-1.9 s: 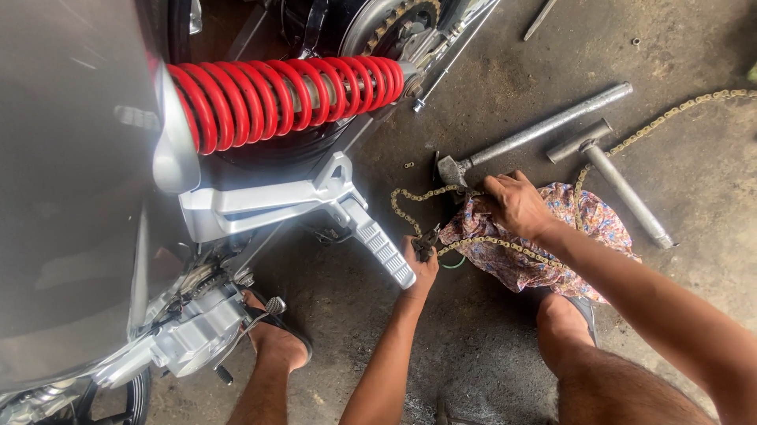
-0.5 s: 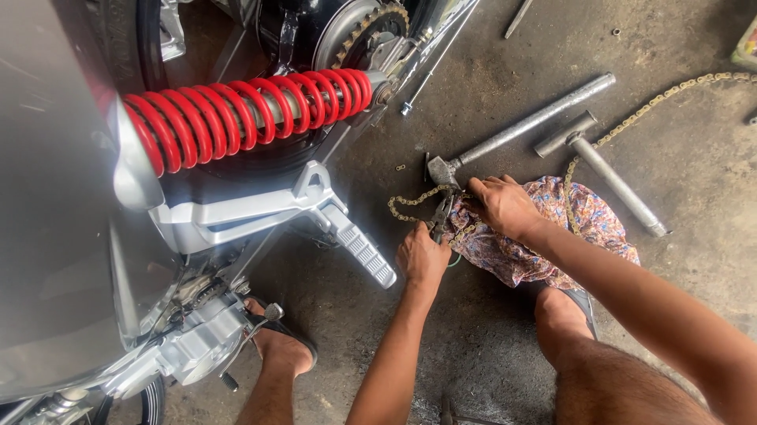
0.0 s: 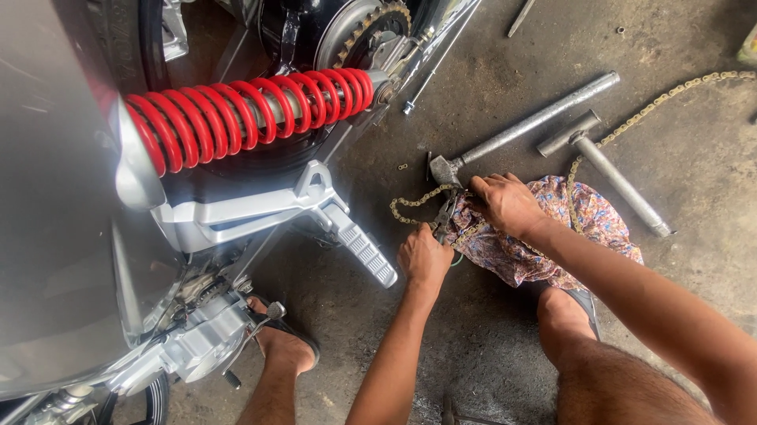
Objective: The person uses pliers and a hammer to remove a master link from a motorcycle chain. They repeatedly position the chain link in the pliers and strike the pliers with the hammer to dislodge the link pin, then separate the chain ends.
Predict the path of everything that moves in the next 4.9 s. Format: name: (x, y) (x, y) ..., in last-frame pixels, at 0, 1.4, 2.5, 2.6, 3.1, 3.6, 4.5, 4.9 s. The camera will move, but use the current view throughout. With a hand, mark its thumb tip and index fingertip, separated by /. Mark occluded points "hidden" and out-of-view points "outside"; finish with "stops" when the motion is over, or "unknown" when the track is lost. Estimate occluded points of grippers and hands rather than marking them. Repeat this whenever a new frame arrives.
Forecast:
left hand: (442, 242)/(431, 236) (449, 227)/(428, 212) (424, 234)/(416, 223) (424, 234)/(416, 223) (427, 231)/(420, 216) (436, 226)/(421, 219) (436, 225)/(416, 219) (431, 228)/(417, 224)
right hand: (472, 208)/(480, 196) (479, 203)/(479, 197) (468, 207)/(467, 196) (467, 209)/(467, 198) (467, 209)/(468, 198) (470, 201)/(465, 193) (478, 198)/(448, 179) (471, 198)/(449, 179)

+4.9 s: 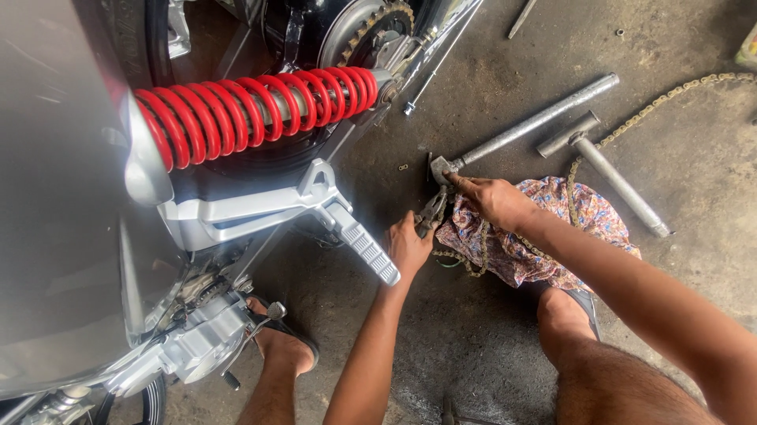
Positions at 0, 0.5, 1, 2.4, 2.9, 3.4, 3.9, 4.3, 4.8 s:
dark metal pliers: (432, 213) (427, 216) (405, 198) (432, 210) stops
short T-shaped steel hammer: (607, 170) (607, 170) (607, 170) (607, 170) (607, 170) (607, 170) (607, 170) (604, 164) (540, 203)
left hand: (432, 227)/(418, 223) (431, 230)/(416, 218) (409, 212)/(399, 211) (431, 230)/(415, 224) (422, 232)/(410, 225) (422, 232)/(410, 222) stops
right hand: (472, 197)/(450, 178) (471, 198)/(462, 193) (463, 206)/(456, 182) (461, 203)/(462, 190) (459, 204)/(458, 190) (458, 204)/(458, 186) (468, 210)/(472, 176) (606, 195)/(637, 189) (557, 228)/(563, 229)

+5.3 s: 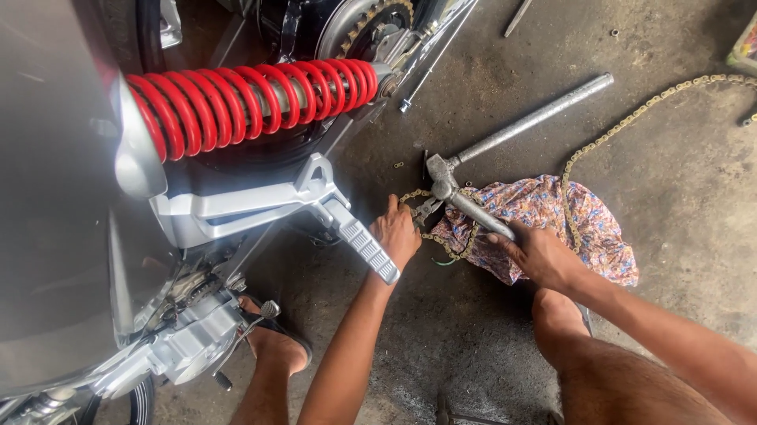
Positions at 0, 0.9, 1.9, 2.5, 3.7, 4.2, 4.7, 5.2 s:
gold motorcycle chain: (474, 235) (474, 232) (511, 225) (459, 251) (466, 231) (467, 225) stops
short T-shaped steel hammer: (473, 210) (501, 192) (558, 169) stops
left hand: (415, 233)/(405, 218) (414, 235)/(404, 221) (413, 229)/(404, 222) (417, 245)/(414, 218) (422, 202)/(413, 192) (440, 202)/(428, 191) (442, 200)/(432, 187) (445, 200)/(438, 193)
right hand: (491, 241)/(507, 249) (505, 221)/(520, 238) (459, 236)/(451, 231) (471, 239)/(457, 233) (450, 195)/(450, 189) stops

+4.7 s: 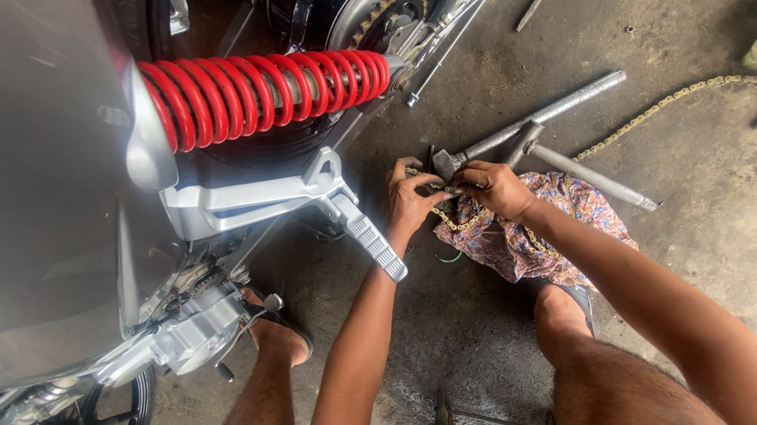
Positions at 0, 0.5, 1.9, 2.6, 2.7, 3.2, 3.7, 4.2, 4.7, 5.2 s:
short T-shaped steel hammer: (570, 166) (570, 166) (536, 171) (480, 201) (474, 201) (478, 197) (469, 197) (477, 197) (479, 210) (465, 203)
right hand: (455, 186)/(451, 184) (457, 186)/(453, 184) (526, 189)/(543, 199) (484, 223)/(497, 228) (483, 228)/(499, 231) (483, 218)/(497, 232) (475, 215)/(488, 229) (477, 220)/(491, 226) (481, 232)/(496, 230) (475, 233)/(488, 231)

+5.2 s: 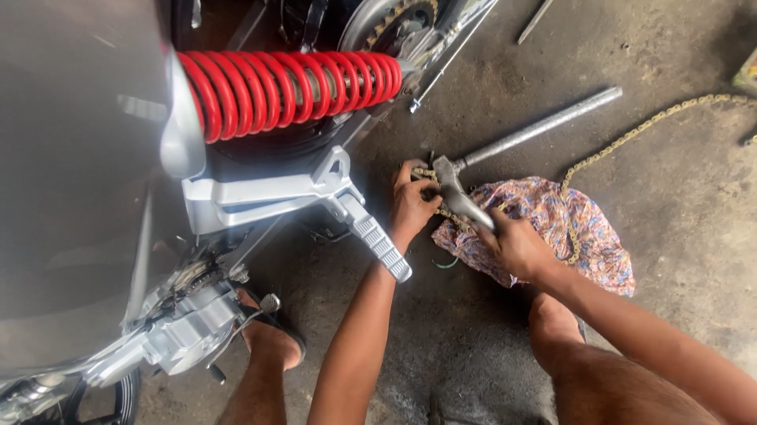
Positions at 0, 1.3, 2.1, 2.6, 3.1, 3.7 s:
gold motorcycle chain: (461, 224) (454, 224) (478, 236) stops
short T-shaped steel hammer: (466, 207) (461, 209) (524, 186) (465, 206) (472, 201) (475, 195)
left hand: (439, 196)/(437, 192) (424, 188)/(409, 164) (436, 172)/(420, 175) (436, 169)/(407, 171) (434, 168)/(405, 170) (428, 171)/(403, 173)
right hand: (475, 237)/(487, 235) (466, 227)/(484, 229) (513, 203)/(530, 223) (470, 225)/(487, 231) (482, 233)/(497, 228) (481, 214)/(499, 219)

